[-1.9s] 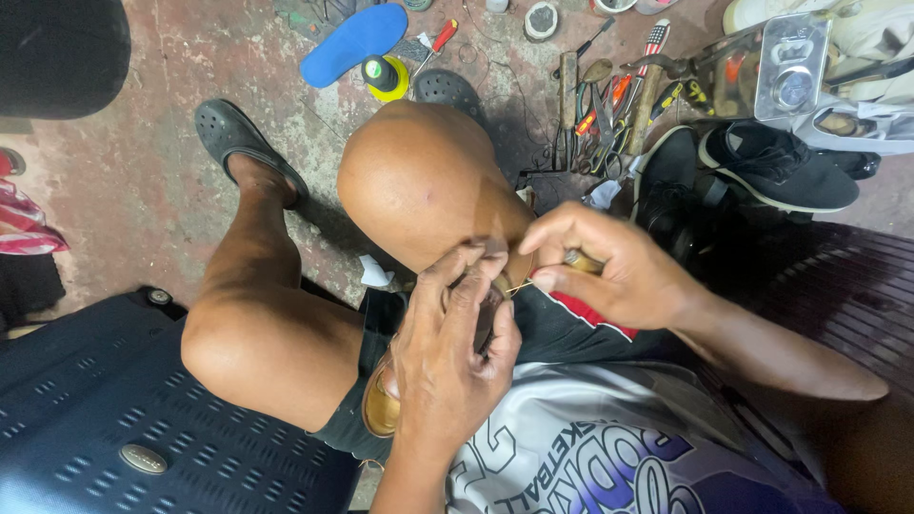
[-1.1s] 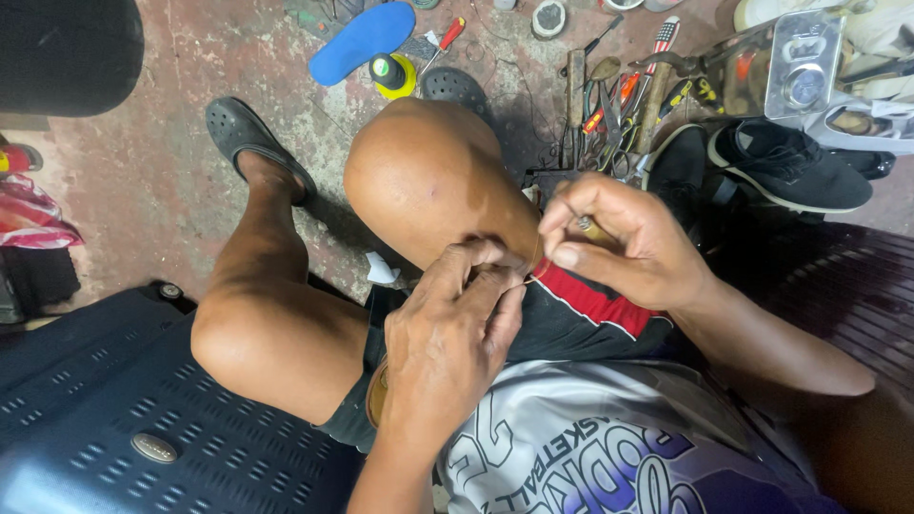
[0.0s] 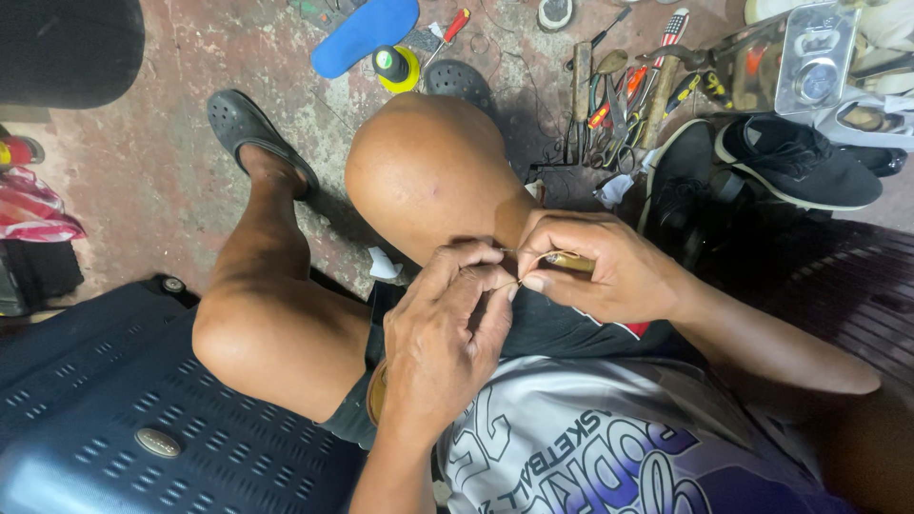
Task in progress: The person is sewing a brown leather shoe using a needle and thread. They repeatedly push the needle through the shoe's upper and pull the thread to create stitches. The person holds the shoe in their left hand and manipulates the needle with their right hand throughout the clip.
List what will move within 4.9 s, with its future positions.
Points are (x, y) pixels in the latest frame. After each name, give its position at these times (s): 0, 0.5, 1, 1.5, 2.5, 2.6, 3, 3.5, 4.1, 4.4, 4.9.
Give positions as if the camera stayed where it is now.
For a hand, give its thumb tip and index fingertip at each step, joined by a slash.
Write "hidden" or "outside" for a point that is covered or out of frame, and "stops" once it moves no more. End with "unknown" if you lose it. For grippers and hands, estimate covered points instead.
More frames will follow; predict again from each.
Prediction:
brown leather tassel loafer: (377, 388) (379, 386) (379, 385) (379, 384) (464, 284) (461, 285) (426, 310) (422, 320) (428, 322) (439, 326) (443, 326)
wooden-handled stitching awl: (564, 261) (566, 257) (568, 256) (565, 252) (546, 278) (546, 282) (607, 248) (589, 266) (569, 285) (597, 264) (554, 265)
tan sewing thread: (526, 274) (529, 271) (537, 264) (532, 269) (516, 291) (513, 289) (554, 273) (545, 226) (529, 297) (530, 277) (529, 256)
left hand: (507, 291)/(503, 273) (514, 285)/(507, 260) (511, 286)/(504, 271) (510, 284)/(503, 268) (494, 333)/(496, 307) (488, 349)/(487, 321) (523, 297)/(510, 246) (553, 317)/(487, 231) (566, 310)/(482, 213) (413, 381)/(399, 358) (432, 407)/(415, 391)
right hand: (531, 282)/(532, 273) (532, 278)/(536, 268) (530, 289)/(536, 270) (535, 274)/(532, 271) (520, 320)/(526, 280) (516, 309)/(531, 286) (575, 267)/(586, 275) (631, 115)/(638, 128) (585, 269)/(572, 242) (584, 273)/(554, 241) (507, 308)/(494, 239)

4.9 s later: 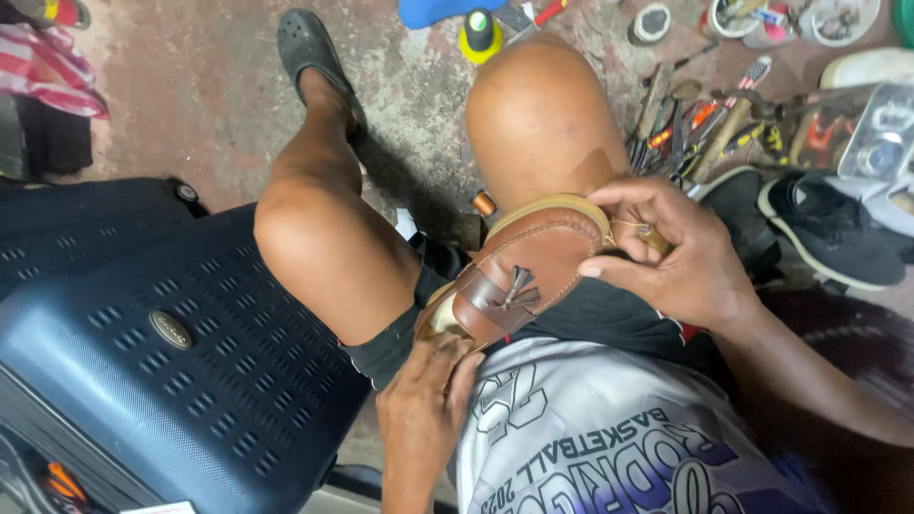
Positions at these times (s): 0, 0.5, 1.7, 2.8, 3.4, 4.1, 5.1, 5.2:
tan sewing thread: (626, 223) (630, 220) (626, 223) (627, 230) (636, 227) (633, 232) (621, 237) (613, 237)
left hand: (474, 361)/(461, 341) (437, 347)/(440, 334) (452, 345)/(430, 390) (387, 433)/(379, 407) (431, 386)/(420, 378) (491, 331)/(495, 302) (469, 322)/(454, 344) (465, 320)/(467, 325)
right hand: (585, 272)/(595, 199) (591, 266)/(600, 194) (584, 265)/(596, 201) (583, 257)/(597, 199) (590, 254)/(608, 194) (590, 260)/(607, 199) (579, 264)/(595, 202) (574, 264)/(589, 205)

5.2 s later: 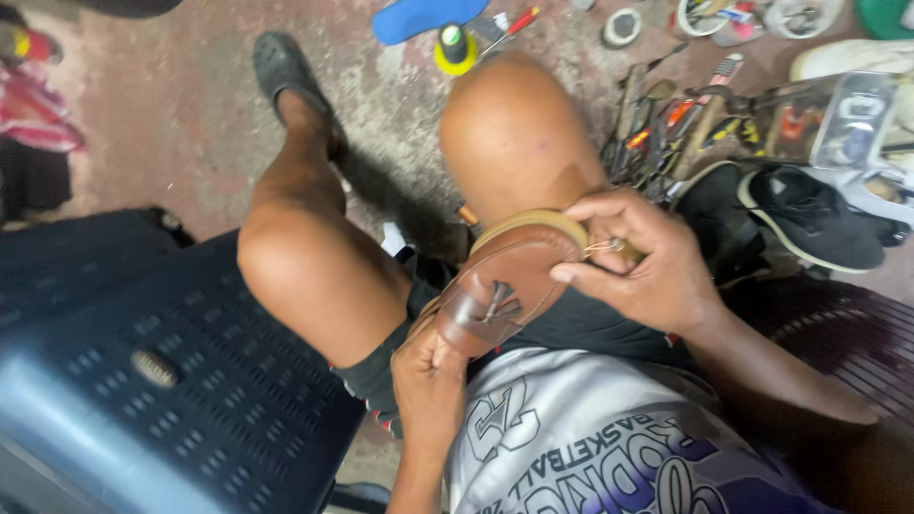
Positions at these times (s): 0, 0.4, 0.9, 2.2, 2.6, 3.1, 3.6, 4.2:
brown leather tassel loafer: (497, 290) (499, 294) (500, 293) (499, 293) (510, 288) (561, 260) (515, 293) (531, 281)
wooden-handled stitching awl: (623, 247) (618, 258) hidden (588, 243) (712, 200) (629, 182) (613, 197) (634, 191)
tan sewing thread: (600, 247) (588, 255) (573, 263) hidden (641, 225) (437, 361) (448, 406) (392, 314)
left hand: (457, 335)/(459, 339) (458, 333)/(464, 323) (448, 343)/(454, 351) (471, 344)/(472, 337) (478, 343)/(435, 308) (602, 276)/(556, 203) (376, 354)/(382, 333) (410, 302)/(505, 257)
right hand: (562, 276)/(574, 217) (570, 299)/(575, 209) (567, 307)/(571, 197) (541, 282)/(540, 215) (681, 206)/(681, 226) (598, 189)/(608, 217) (576, 184)/(584, 202) (602, 182)/(604, 213)

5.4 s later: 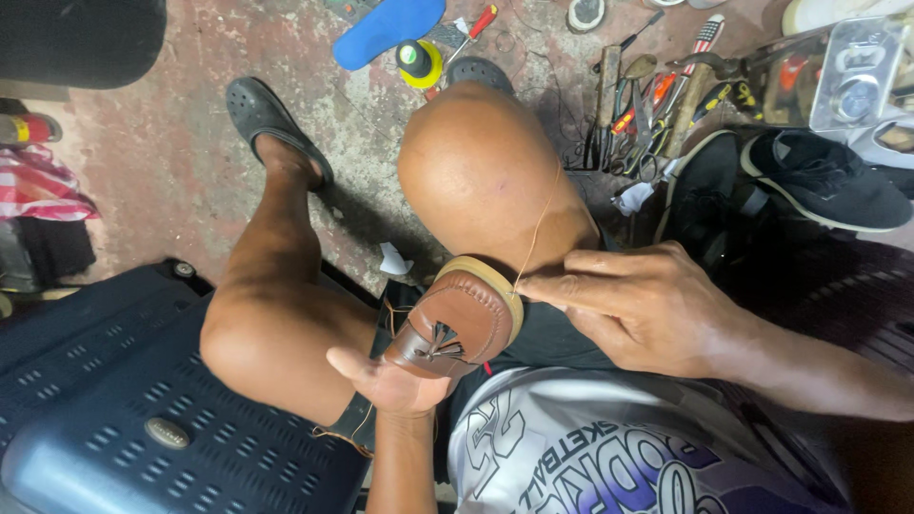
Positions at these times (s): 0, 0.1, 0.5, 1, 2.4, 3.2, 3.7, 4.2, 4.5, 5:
brown leather tassel loafer: (451, 326) (451, 325) (455, 314) (457, 305) (449, 308) (451, 327) (456, 312) (447, 334) (464, 300) (456, 305)
wooden-handled stitching awl: (534, 290) (530, 288) (536, 275) (532, 275) (520, 282) (522, 285) (590, 231) (619, 227) (614, 211) (597, 221)
tan sewing thread: (536, 236) (531, 241) (533, 219) (540, 220) (533, 225) (534, 239) (395, 410) (414, 444) (418, 392) (424, 412)
left hand: (327, 354)/(449, 296) (329, 360)/(452, 294) (363, 362)/(461, 287) (372, 361)/(468, 286) (376, 361)/(460, 303) (392, 392)/(397, 383) (378, 424)/(373, 419) (408, 351)/(394, 346) (399, 430)/(396, 428) (408, 462)/(378, 452)
right hand: (571, 308)/(530, 281) (574, 312)/(532, 278) (584, 312)/(542, 270) (595, 316)/(543, 269) (579, 311)/(534, 279) (540, 287)/(534, 273) (580, 245)/(567, 228) (585, 238)/(574, 225) (579, 230)/(570, 219) (563, 234)/(555, 222)

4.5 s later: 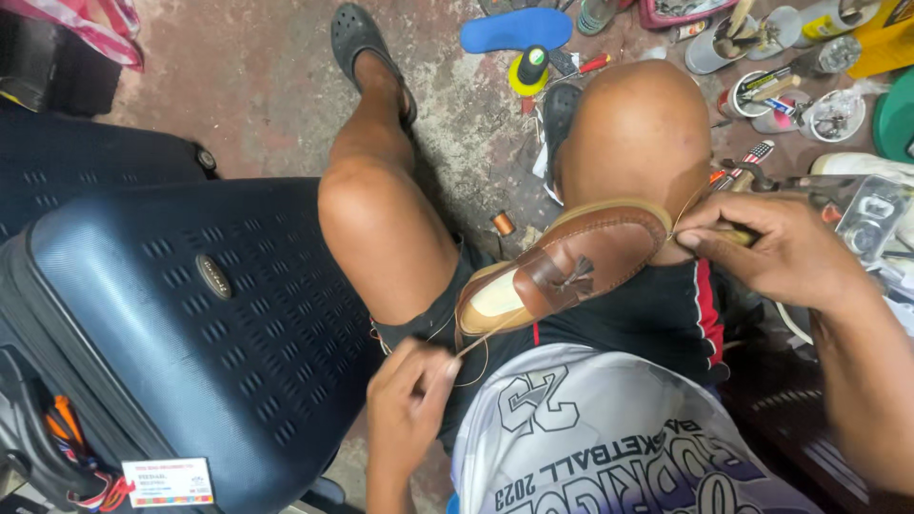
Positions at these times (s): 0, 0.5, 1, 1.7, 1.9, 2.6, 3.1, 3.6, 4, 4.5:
brown leather tassel loafer: (563, 268) (555, 268) (557, 267) (549, 267) (552, 265) (554, 269) (534, 277) stops
wooden-handled stitching awl: (731, 236) (713, 239) (720, 247) (733, 245) (732, 243) (669, 240) (650, 250) (655, 255) (657, 257) (648, 253)
tan sewing thread: (480, 340) (451, 374) (485, 312) (484, 321) (479, 322) (654, 226) stops
left hand: (449, 369)/(445, 367) (419, 417)/(388, 397) (488, 328)/(488, 321) (468, 335)/(469, 333) (421, 349)/(430, 349) (545, 299)/(540, 292) (560, 308)/(540, 307) (553, 317)/(541, 305) (554, 317)/(543, 301) (564, 311)/(554, 289)
right hand: (690, 244)/(684, 233) (676, 241)/(671, 230) (686, 260)/(672, 246) (694, 251)/(682, 232) (694, 250)/(680, 229) (702, 247)/(680, 229) (696, 266)/(667, 251) (709, 280)/(678, 253) (696, 283)/(670, 253) (680, 269)/(662, 249)

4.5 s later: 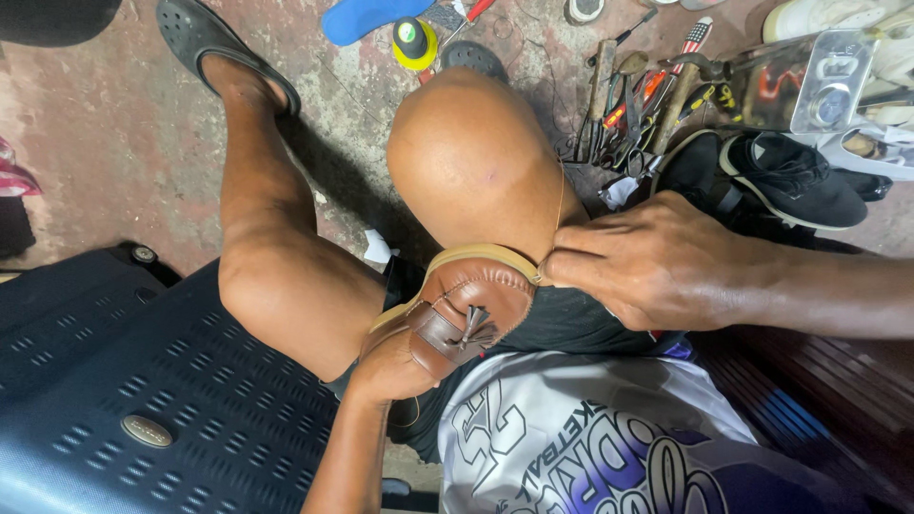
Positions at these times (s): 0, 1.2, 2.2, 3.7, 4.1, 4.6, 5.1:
brown leather tassel loafer: (460, 311) (464, 309) (461, 313) (451, 313) (449, 317) (451, 291) (470, 316)
wooden-handled stitching awl: (547, 271) hidden hidden (557, 253) (598, 210) (608, 238) (591, 276)
tan sewing thread: (558, 211) (572, 205) (569, 207) (529, 268) (553, 248) (554, 274) (554, 289)
left hand: (496, 334)/(485, 305) (487, 346)/(475, 315) (476, 350)/(473, 315) (439, 329)/(448, 324) (407, 363)/(431, 326) (543, 333)/(522, 292) (537, 294)/(531, 248)
right hand: (584, 278)/(559, 265) (589, 286)/(544, 268) (569, 289)/(547, 278) (534, 288)/(604, 239) (570, 248)/(636, 200) (576, 286)/(651, 233) (555, 304)/(561, 275)

